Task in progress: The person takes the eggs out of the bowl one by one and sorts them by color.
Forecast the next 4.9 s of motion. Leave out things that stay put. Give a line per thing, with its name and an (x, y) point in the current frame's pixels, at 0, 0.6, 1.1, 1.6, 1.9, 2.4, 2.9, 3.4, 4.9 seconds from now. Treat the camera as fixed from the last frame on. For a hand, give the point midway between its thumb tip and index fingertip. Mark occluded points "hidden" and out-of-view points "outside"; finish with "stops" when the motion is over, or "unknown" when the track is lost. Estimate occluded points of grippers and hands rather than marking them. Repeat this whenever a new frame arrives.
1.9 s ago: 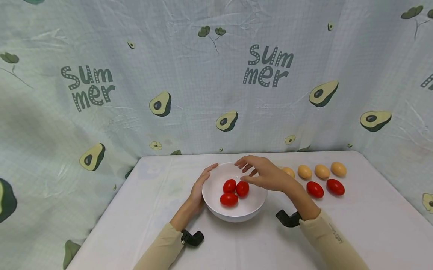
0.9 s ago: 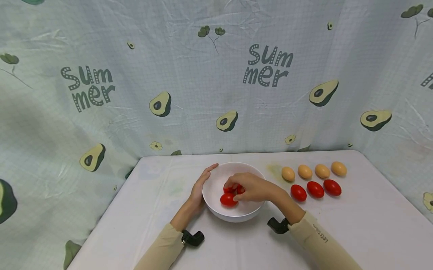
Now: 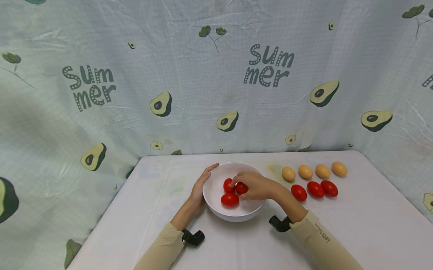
red egg: (242, 188) (240, 193) (242, 192) (244, 190) (246, 187) (254, 178) (265, 171) (282, 164) (332, 167)
right hand: (232, 194) (234, 199) (236, 199) (236, 195) (239, 191) (246, 183) (258, 175) (275, 167) (324, 168)

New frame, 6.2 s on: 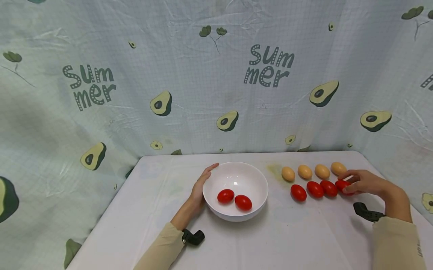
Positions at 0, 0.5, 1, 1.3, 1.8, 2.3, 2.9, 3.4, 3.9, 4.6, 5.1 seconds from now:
right hand: (339, 184) (339, 185) (338, 184) (339, 184) (340, 180) (328, 170) (306, 164) (287, 162) (272, 163) (249, 173) (237, 190)

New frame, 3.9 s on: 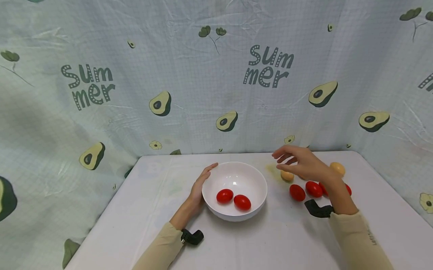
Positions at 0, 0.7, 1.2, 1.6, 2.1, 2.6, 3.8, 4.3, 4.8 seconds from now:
red egg: (242, 202) (242, 202) (242, 202) (242, 202) (241, 203) (241, 203) (246, 192) (253, 185) (266, 181)
right hand: (272, 163) (248, 173) (236, 190) (235, 197) (235, 205) (236, 208) (237, 196) (244, 189) (258, 183)

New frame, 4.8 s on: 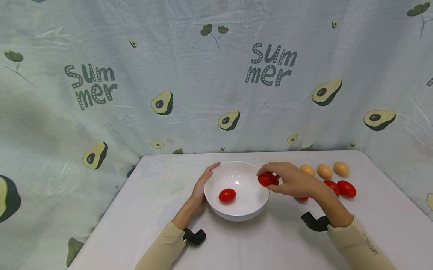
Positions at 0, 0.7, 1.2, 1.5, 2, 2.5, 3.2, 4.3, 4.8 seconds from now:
red egg: (268, 180) (289, 173) (301, 168) (307, 166) (322, 164) (338, 164) (357, 173) (361, 185) (360, 187)
right hand: (260, 183) (281, 175) (293, 170) (299, 168) (313, 165) (329, 163) (347, 171) (353, 181) (353, 184)

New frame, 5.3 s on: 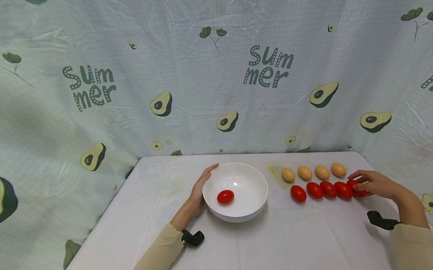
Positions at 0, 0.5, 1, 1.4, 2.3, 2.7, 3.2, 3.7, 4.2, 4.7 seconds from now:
right hand: (350, 183) (349, 181) (350, 181) (349, 178) (326, 161) (312, 160) (296, 161) (270, 172) (244, 176) (226, 183)

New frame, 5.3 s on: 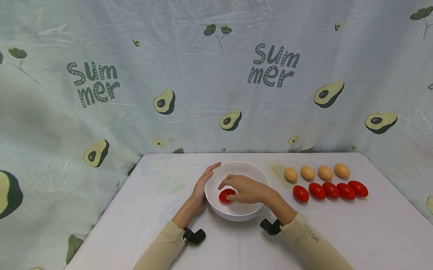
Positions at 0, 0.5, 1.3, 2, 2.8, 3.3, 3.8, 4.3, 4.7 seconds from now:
red egg: (227, 196) (227, 196) (230, 198) (233, 193) (237, 190) (242, 185) (250, 181) (262, 177) (273, 175)
right hand: (220, 194) (219, 199) (225, 202) (226, 197) (230, 192) (233, 188) (240, 185) (253, 181) (264, 179)

